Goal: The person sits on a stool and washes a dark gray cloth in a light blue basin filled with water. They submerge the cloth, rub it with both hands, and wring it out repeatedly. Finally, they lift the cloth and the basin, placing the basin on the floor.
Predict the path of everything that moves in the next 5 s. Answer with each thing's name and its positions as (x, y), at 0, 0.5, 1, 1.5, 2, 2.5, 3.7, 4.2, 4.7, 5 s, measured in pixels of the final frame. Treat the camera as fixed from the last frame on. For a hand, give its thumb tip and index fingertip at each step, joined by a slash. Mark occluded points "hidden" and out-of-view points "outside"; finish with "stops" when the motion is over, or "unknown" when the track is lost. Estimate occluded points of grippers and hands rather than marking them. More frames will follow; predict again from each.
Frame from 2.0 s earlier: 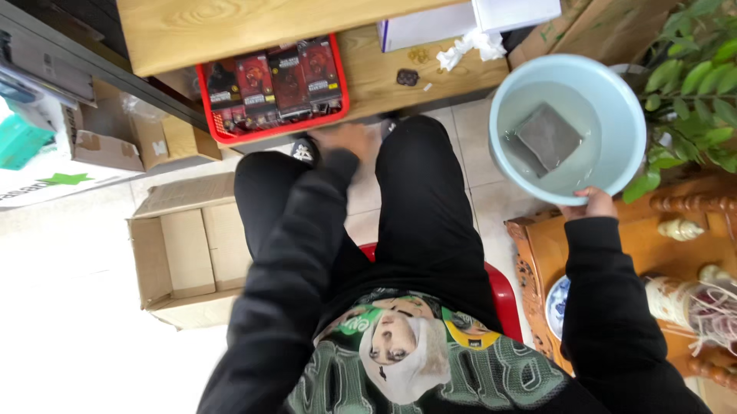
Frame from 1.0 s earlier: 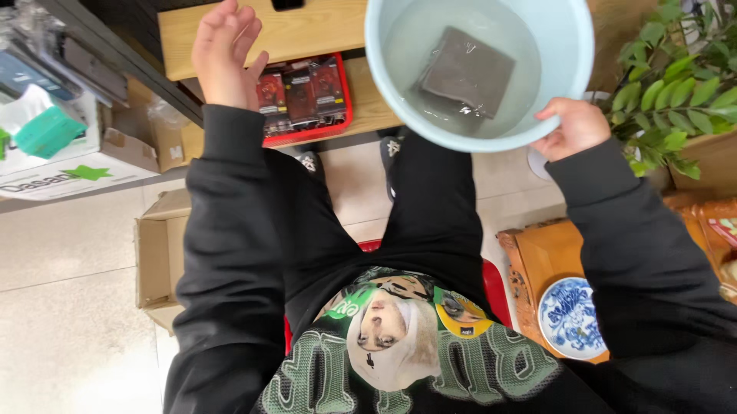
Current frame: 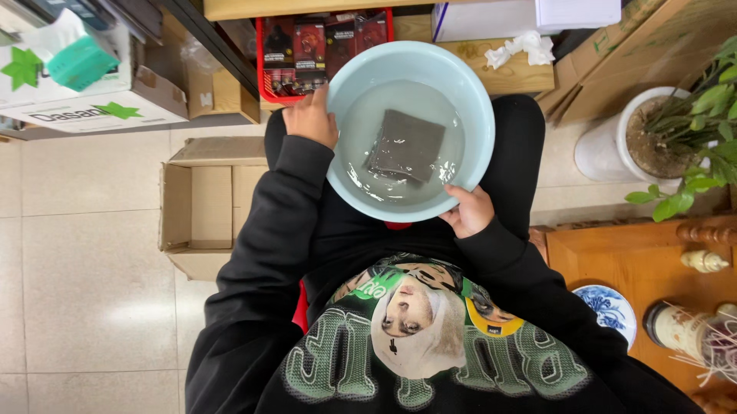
light blue plastic basin: (409, 131) (404, 141) (402, 145) (403, 142) stops
left hand: (333, 119)/(327, 87) (332, 141)/(323, 106) (324, 143)/(321, 109) (605, 326)/(579, 319) (515, 289)/(503, 257) (524, 349)/(513, 339) (364, 66)/(343, 86) (361, 68)/(332, 83) (367, 70)/(342, 84) (367, 65)/(348, 86)
right hand: (445, 188)/(458, 178) (467, 210)/(471, 205) (428, 55)/(468, 66) (439, 62)/(451, 84) (433, 61)/(453, 84) (426, 52)/(441, 67) (446, 70)/(449, 63) outside/(286, 395) (328, 298)/(340, 290) (336, 327)/(353, 316)

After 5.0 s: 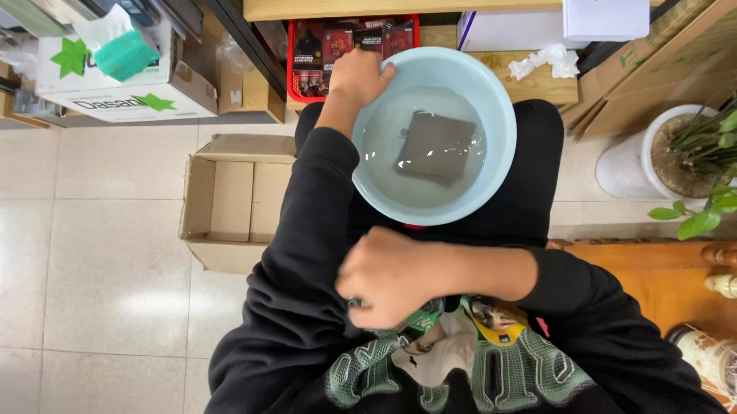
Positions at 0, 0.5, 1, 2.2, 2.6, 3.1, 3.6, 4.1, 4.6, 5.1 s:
dark gray cloth: (436, 146) (436, 146) (437, 142) (444, 136) (443, 123) (449, 109) (455, 110) (458, 108) (430, 135) (426, 137)
left hand: (399, 63)/(379, 83) (398, 61)/(376, 83) (376, 101)/(373, 80) (434, 176)/(426, 169) (435, 132)/(433, 125) (417, 109)/(410, 107) (420, 113)/(408, 111) (406, 124)/(382, 117) (445, 135)/(423, 126) (410, 130)/(402, 131)
right hand: (358, 310)/(375, 301) (282, 307)/(293, 298) (425, 169)/(428, 162) (466, 109)/(465, 114) (448, 99)/(447, 96) (498, 73)/(499, 80) (505, 84)/(506, 89) (528, 76)/(526, 88) (436, 125)/(455, 113) (440, 132)/(449, 138)

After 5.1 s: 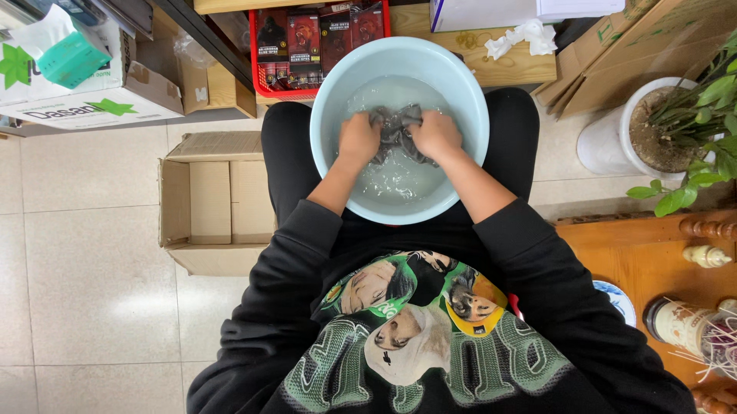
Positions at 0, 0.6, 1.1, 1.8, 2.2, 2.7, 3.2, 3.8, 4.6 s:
dark gray cloth: (397, 132) (402, 130) (402, 130) (399, 132) (407, 145) (394, 128) (399, 135) (406, 154) (396, 139)
left hand: (381, 126)/(373, 126) (399, 100)/(407, 115) (394, 132)/(369, 119) (404, 104)/(410, 115) (406, 108)/(414, 126) (383, 137)/(364, 118) (394, 102)/(403, 112) (391, 101)/(402, 112) (391, 132)/(367, 130)
right hand: (412, 126)/(422, 131) (400, 98)/(391, 111) (413, 136)/(428, 126) (406, 84)/(397, 97) (393, 109)/(386, 121) (410, 144)/(413, 119) (394, 101)/(390, 108) (402, 97)/(396, 111) (400, 132)/(419, 129)

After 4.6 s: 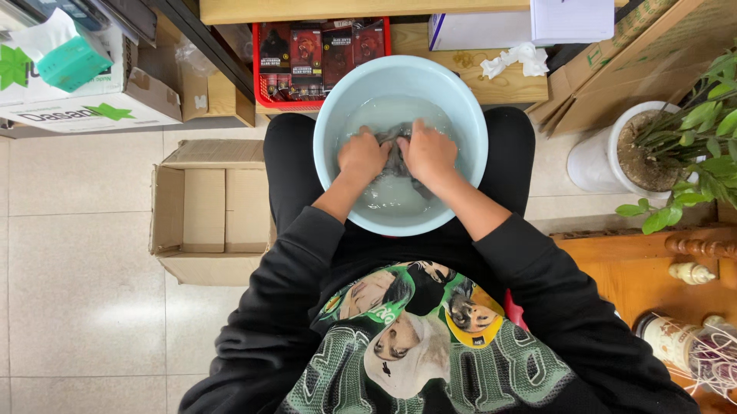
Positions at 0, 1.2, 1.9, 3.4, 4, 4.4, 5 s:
dark gray cloth: (396, 152) (411, 162) (401, 162) (393, 163) (402, 173) (415, 166) (402, 155)
left hand: (391, 145)/(367, 142) (414, 132)/(420, 150) (400, 126)/(393, 145) (385, 129)/(383, 129) (394, 110)/(405, 122) (408, 122)/(420, 135) (389, 108)/(384, 120)
right hand: (400, 145)/(418, 143) (412, 105)/(405, 121) (406, 120)/(409, 133) (404, 152)/(408, 140) (409, 108)/(401, 120) (408, 109)/(404, 120) (403, 108)/(411, 126)

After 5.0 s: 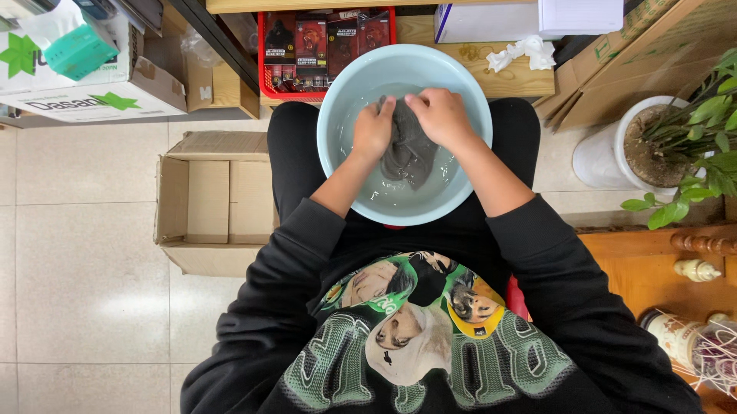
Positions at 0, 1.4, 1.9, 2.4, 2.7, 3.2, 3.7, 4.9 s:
dark gray cloth: (407, 146) (412, 137) (398, 145) (399, 136) (402, 129) (407, 137) (404, 151) (413, 135)
left hand: (394, 98)/(389, 111) (416, 118)/(421, 131) (383, 148)/(376, 148) (370, 110)/(364, 118) (362, 98)/(379, 117) (409, 117)/(419, 133) (387, 101)/(397, 115) (414, 115)/(425, 131)
right hand: (408, 98)/(416, 117) (417, 93)/(409, 105) (419, 136)/(440, 118) (425, 113)/(427, 121) (434, 98)/(432, 110) (412, 101)/(403, 113) (404, 113)/(408, 133) (411, 97)/(405, 108)

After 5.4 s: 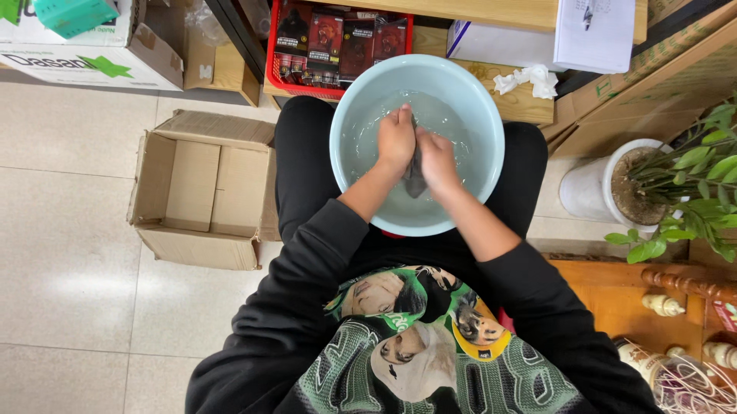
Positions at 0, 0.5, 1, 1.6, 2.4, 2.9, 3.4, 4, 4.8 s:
dark gray cloth: (415, 163) (410, 158) (416, 148) (419, 161) (412, 143) (412, 145) (417, 147) (425, 154) (415, 152)
left hand: (409, 108)/(418, 119) (417, 138)/(396, 141) (418, 116)/(420, 126) (421, 121)/(426, 133) (387, 100)/(386, 117) (385, 138)/(383, 138) (416, 101)/(426, 123) (429, 111)/(437, 135) (383, 151)/(386, 139)
right hand: (419, 134)/(409, 150) (421, 145)/(438, 147) (439, 103)/(429, 114) (421, 111)/(413, 123) (435, 127)/(440, 145) (428, 144)/(436, 150) (424, 117)/(412, 133) (425, 131)/(414, 143) (439, 150)/(441, 140)

